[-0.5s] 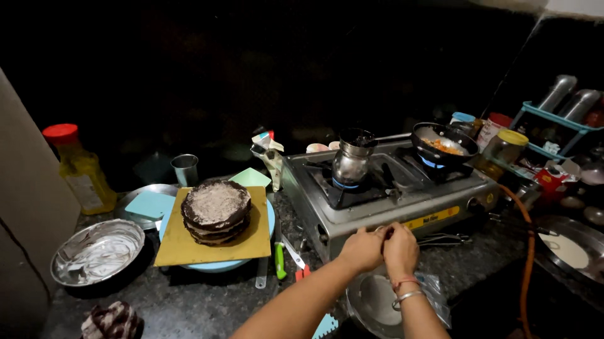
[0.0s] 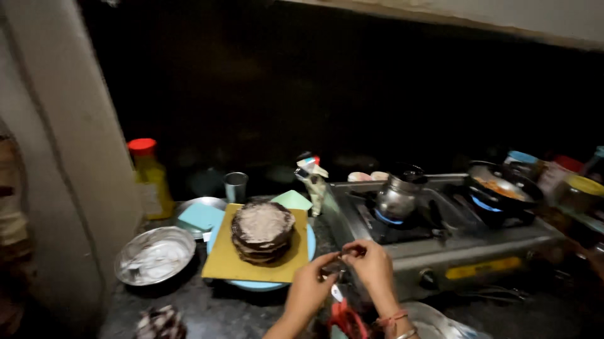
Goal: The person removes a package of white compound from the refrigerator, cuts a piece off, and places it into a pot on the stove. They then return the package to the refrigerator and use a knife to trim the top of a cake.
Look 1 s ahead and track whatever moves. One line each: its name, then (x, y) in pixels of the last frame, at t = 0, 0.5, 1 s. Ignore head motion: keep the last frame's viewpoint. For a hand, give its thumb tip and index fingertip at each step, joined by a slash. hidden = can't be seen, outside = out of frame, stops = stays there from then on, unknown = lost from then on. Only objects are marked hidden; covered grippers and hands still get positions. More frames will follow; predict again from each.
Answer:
maroon and white checkered cloth: (160, 324) (160, 324) outside
left hand: (337, 276)/(336, 256) (222, 296)/(222, 275) (189, 320)/(179, 301)
right hand: (348, 256)/(351, 247) (266, 270)/(258, 261) (197, 333)/(189, 305)

